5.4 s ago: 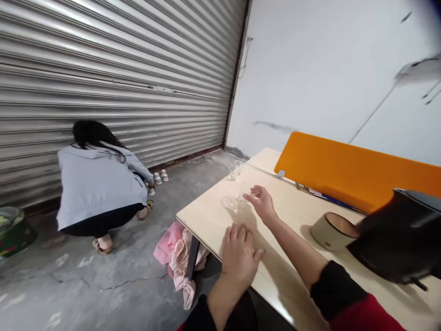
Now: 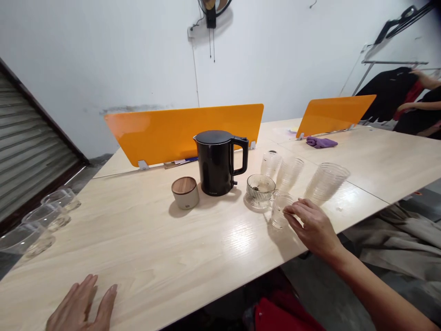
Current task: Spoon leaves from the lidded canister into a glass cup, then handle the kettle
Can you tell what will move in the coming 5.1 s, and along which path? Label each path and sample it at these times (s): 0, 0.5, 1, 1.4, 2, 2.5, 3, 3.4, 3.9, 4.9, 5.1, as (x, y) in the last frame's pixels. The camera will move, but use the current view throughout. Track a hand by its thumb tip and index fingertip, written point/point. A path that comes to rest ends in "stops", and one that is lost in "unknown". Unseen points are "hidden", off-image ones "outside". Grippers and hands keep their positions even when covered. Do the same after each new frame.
clear plastic cup: (281, 208) (285, 202) (177, 224) (174, 226) (173, 224) (180, 228) (181, 228) (182, 227) (180, 223) stops
right hand: (285, 213)/(281, 215) (297, 205)/(297, 201) (186, 222)/(185, 227) (185, 227)/(182, 232) (186, 223)/(184, 225) (190, 229)/(187, 234) (186, 234)/(183, 240) (186, 235)/(181, 240) (190, 226)/(185, 231) (171, 188)/(179, 171) (170, 193)/(176, 176)

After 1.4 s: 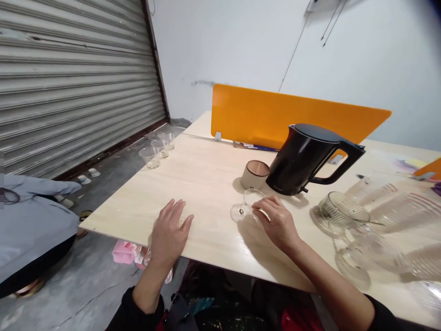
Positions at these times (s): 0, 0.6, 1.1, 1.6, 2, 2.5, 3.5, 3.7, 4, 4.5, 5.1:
clear plastic cup: (250, 203) (255, 201) (261, 208) (259, 208) (259, 208) (257, 203) (254, 201) stops
beige ceramic canister: (254, 177) (254, 177) (254, 177) (254, 177) (254, 177) (254, 177) (253, 178) (252, 176) (258, 172) (260, 225) (241, 232)
round wooden lid: (258, 168) (258, 168) (258, 168) (258, 168) (258, 168) (258, 168) (257, 167) (255, 166) (265, 160) (274, 219) (250, 228)
left hand: (191, 215)/(187, 202) (232, 222)/(230, 211) (241, 212)/(241, 216) (254, 202)/(254, 209) (258, 201)/(258, 208) (242, 188)/(240, 183) (234, 187)/(234, 180) (234, 187)/(233, 179) (234, 185)/(232, 178) (261, 256)/(244, 204) (260, 248)/(243, 208)
right hand: (257, 209)/(253, 212) (263, 207)/(261, 207) (266, 214)/(262, 216) (258, 216)/(253, 219) (259, 217)/(253, 218) (262, 210)/(256, 212) (250, 170)/(258, 157) (244, 173)/(252, 160) (254, 166)/(261, 151) (259, 228)/(264, 193) (237, 233)/(240, 208)

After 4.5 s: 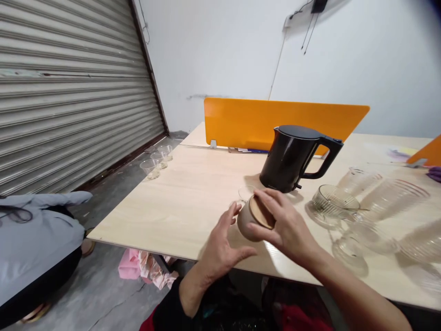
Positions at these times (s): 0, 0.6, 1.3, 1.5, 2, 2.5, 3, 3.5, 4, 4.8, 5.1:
beige ceramic canister: (252, 220) (238, 230) (244, 231) stops
round wooden lid: (262, 211) (242, 223) (280, 232) (286, 235) stops
long golden spoon: (351, 208) (351, 208) (351, 208) (351, 208) (346, 208) (337, 209) (262, 238) (270, 213) (270, 195) (362, 195) (348, 203)
left hand: (255, 247)/(236, 202) (256, 243)/(237, 207) (256, 249)/(236, 213) stops
right hand: (250, 221)/(252, 189) (231, 229)/(233, 206) (270, 236)/(273, 216) (298, 230)/(304, 209) (354, 200)/(353, 206) (372, 233)/(365, 218) (282, 238)/(266, 237) (298, 212)/(294, 209) (291, 197)/(283, 193) (391, 202)/(379, 193) (362, 198)/(355, 198)

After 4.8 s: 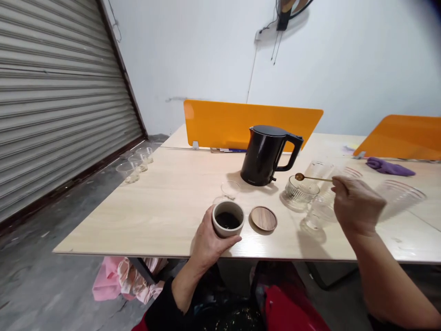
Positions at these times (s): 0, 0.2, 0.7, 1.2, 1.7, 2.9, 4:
beige ceramic canister: (228, 220) (228, 221) (228, 221) (230, 225) (225, 227) (233, 162) (221, 169)
round wooden lid: (263, 219) (263, 219) (263, 219) (260, 213) (227, 215) (237, 150) (223, 160)
long golden spoon: (317, 178) (310, 187) (316, 190) stops
left hand: (239, 236)/(219, 205) (239, 236)/(219, 205) (239, 236)/(220, 206) (241, 242)/(220, 209) (243, 242)/(220, 206) (233, 234)/(220, 206) (229, 229)/(223, 208)
right hand: (335, 182)/(328, 176) (318, 182)/(315, 183) (285, 203)/(286, 190) (255, 217)/(256, 199) (222, 229)/(216, 202) (230, 161)/(231, 142) (231, 177)/(233, 174)

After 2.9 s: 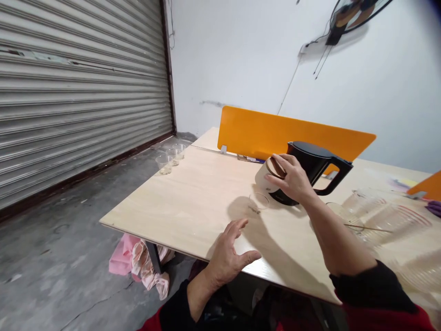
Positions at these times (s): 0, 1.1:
beige ceramic canister: (269, 177) (251, 181)
round wooden lid: (277, 166) (255, 172)
right hand: (266, 175)/(269, 156) (262, 191)/(262, 188)

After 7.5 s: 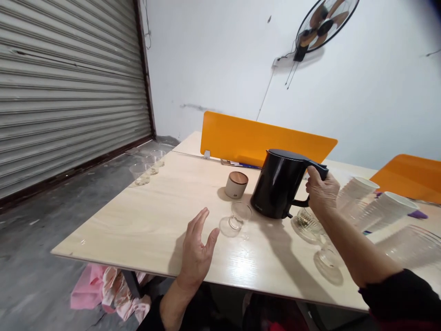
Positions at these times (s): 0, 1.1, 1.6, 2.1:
left hand: (216, 229)/(209, 210) (219, 227)/(214, 214) (214, 225)/(210, 213) (226, 231)/(215, 207)
right hand: (309, 165)/(314, 175) (303, 171)/(304, 170) (300, 173)/(311, 168) (248, 230)/(253, 212)

